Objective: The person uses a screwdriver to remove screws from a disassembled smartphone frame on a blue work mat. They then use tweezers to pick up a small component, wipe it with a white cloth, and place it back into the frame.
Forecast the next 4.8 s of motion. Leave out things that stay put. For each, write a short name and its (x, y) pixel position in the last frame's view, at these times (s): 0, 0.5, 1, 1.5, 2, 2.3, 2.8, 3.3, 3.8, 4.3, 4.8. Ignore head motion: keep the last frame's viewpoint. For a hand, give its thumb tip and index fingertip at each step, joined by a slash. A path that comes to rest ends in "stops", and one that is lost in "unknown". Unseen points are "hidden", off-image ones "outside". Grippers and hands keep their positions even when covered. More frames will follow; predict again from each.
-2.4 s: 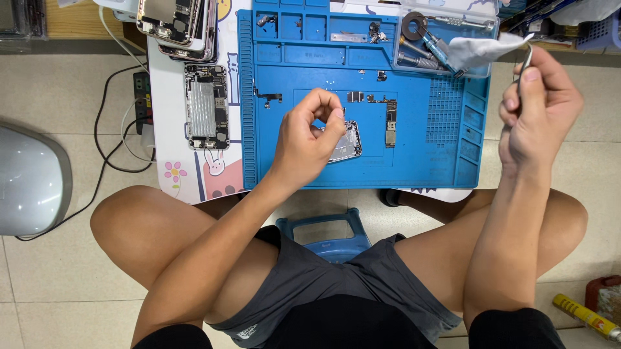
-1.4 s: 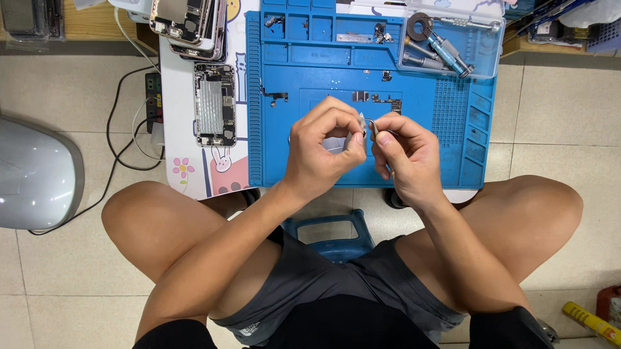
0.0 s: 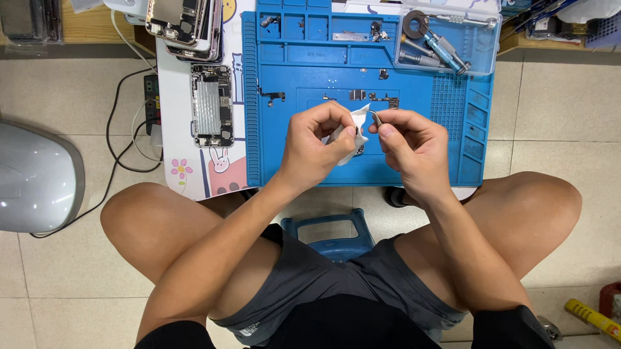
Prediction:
white cleaning cloth: (350, 134) (350, 151) (346, 137) (345, 132) (346, 130) (347, 131) (353, 138) (357, 134) (374, 138) (360, 160) (353, 154)
curved metal tweezers: (386, 134) (386, 133) (382, 130) (390, 134) (387, 133) (385, 134) (383, 140) (388, 144) (399, 141) (393, 154) (385, 153)
tiny dark phone component: (356, 130) (359, 135) (358, 133) (361, 136) (361, 138) (360, 137) hidden hidden hidden (351, 116) (345, 126)
left hand: (353, 131)/(353, 135) (360, 136)/(357, 139) (359, 133)/(355, 136) (360, 134)/(356, 137) (359, 134)/(356, 137) (359, 134)/(355, 136) (358, 141)/(354, 149) (361, 148)/(352, 156) (373, 144)/(365, 150) (346, 117)/(356, 120) (340, 127)/(346, 128)
right hand: (382, 127)/(375, 117) (381, 128)/(375, 120) (375, 129)/(372, 118) (375, 126)/(366, 111) (372, 129)/(359, 122) (377, 125)/(359, 120) (367, 129)/(360, 126) (362, 138)/(356, 127) (381, 125)/(373, 122) (370, 143)/(367, 143) (359, 139)/(356, 139)

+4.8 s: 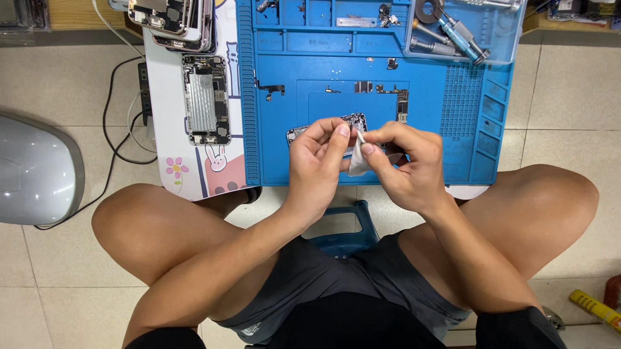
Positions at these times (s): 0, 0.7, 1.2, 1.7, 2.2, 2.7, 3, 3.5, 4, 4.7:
curved metal tweezers: (394, 158) (379, 142) (380, 142) (382, 139) (380, 142) (383, 143) (381, 143) hidden hidden hidden
right hand: (365, 142)/(362, 142) (357, 133)/(355, 137) (358, 136)/(356, 141) (361, 131)/(354, 134) (355, 135)/(350, 138) (358, 134)/(352, 137) (355, 136)/(350, 138) (355, 133)/(350, 136) (356, 136)/(351, 140) (356, 135)/(350, 143)

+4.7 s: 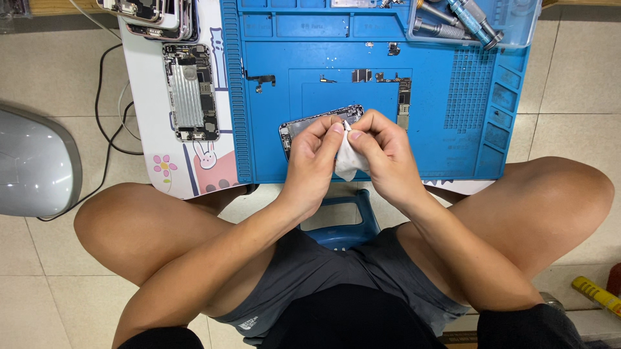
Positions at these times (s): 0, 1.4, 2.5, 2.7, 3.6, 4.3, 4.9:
white cleaning cloth: (348, 158) (346, 161) (344, 160) (346, 160) (350, 134) (347, 140) (401, 102)
curved metal tweezers: hidden hidden hidden hidden hidden (394, 137) (406, 145)
tiny dark phone component: (343, 121) (340, 122) (337, 120) (337, 122) (352, 109) (356, 107) (348, 102)
left hand: (337, 125)/(346, 128) (337, 126)/(346, 127) (334, 124)/(342, 126) (335, 126)/(344, 128) (346, 112)/(351, 116) (357, 110)/(362, 108) (346, 105)/(356, 95)
right hand: (352, 131)/(346, 140) (351, 133)/(344, 142) (351, 132)/(345, 142) (351, 133)/(346, 144) (362, 108)/(358, 106) (362, 107)/(357, 110) (443, 86)/(436, 84)

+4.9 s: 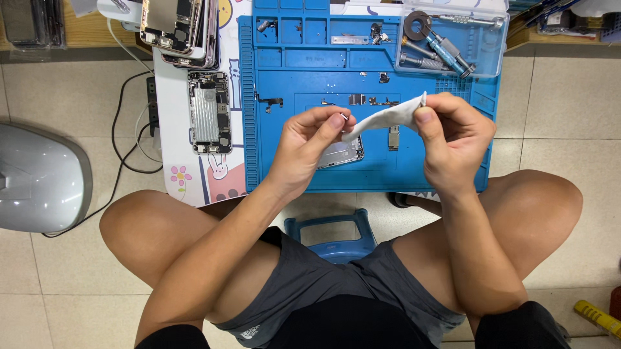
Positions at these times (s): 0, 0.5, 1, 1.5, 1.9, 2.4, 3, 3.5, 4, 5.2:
white cleaning cloth: (388, 117) (358, 155) (359, 158) (356, 159) (356, 160) (356, 166) stops
tiny dark phone component: (344, 116) (356, 133) (356, 135) (355, 134) (354, 136) (355, 136) (355, 133) stops
left hand: (343, 118)/(351, 111) (356, 132)/(365, 135) (356, 133)/(363, 138) (357, 132)/(363, 137) (356, 135)/(362, 141) (355, 134)/(361, 140) (357, 131)/(362, 138) (357, 130)/(363, 136) (348, 129)/(357, 131) (351, 127)/(358, 131)
right hand: (422, 104)/(416, 102) (369, 147)/(365, 150) (368, 144)/(361, 152) (366, 144)/(360, 152) (365, 142)/(355, 149) stops

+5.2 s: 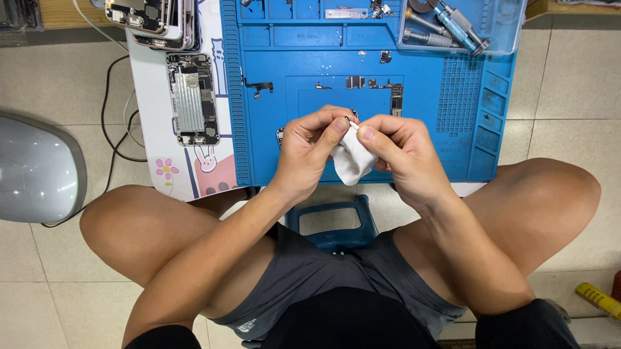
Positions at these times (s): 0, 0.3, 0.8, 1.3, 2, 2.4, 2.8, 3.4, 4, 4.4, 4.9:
white cleaning cloth: (352, 158) (352, 156) (354, 155) (354, 154) (360, 112) (365, 102) (483, 36) (507, 15) stops
curved metal tweezers: hidden hidden hidden hidden (409, 128) (431, 114) (567, 58) (552, 52) (415, 154) (418, 150) (421, 130)
tiny dark phone component: (347, 119) (346, 117) (348, 117) (347, 116) (359, 123) (356, 118) (355, 118) (347, 110) (371, 145) (372, 143) (363, 135)
left hand: (347, 117)/(355, 120) (346, 117)/(354, 118) (347, 117)/(357, 119) (347, 116)/(357, 117) (359, 124)/(367, 126) (355, 119)/(365, 122) (349, 117)/(362, 114) (345, 110)/(351, 112) (373, 146)/(379, 146) (370, 144)/(375, 138) (356, 136)/(358, 136)
right hand: (360, 130)/(350, 142) (360, 129)/(351, 141) (360, 128)/(350, 140) (359, 128)/(347, 139) (378, 107)/(373, 85) (403, 98)/(384, 88) (545, 22)/(536, 17) (529, 51)/(557, 28) (374, 156)/(372, 139) (373, 143)/(376, 141) (408, 125)/(403, 120)

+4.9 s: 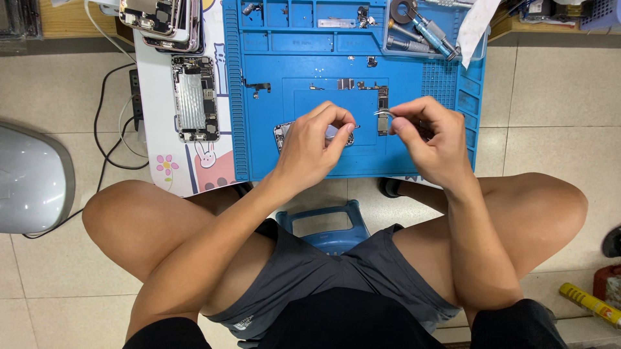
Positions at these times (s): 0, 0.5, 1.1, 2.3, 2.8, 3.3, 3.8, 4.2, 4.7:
curved metal tweezers: (408, 120) (401, 126) (449, 117) (445, 124) stops
tiny dark phone component: (356, 126) (358, 122) (353, 125) (345, 127) (332, 130) (338, 140) hidden hidden hidden
left hand: (351, 126)/(352, 128) (350, 123)/(353, 124) (346, 123)/(347, 129) (336, 130)/(344, 121) (328, 134)/(333, 133) (322, 152)/(324, 136) stops
right hand: (396, 115)/(392, 111) (379, 122)/(377, 118) (440, 111)/(443, 108) (351, 119)/(350, 125) (339, 123)/(339, 127) (345, 136)/(348, 141) (342, 136)/(347, 143) (335, 133)/(344, 142) (337, 147)/(348, 153)

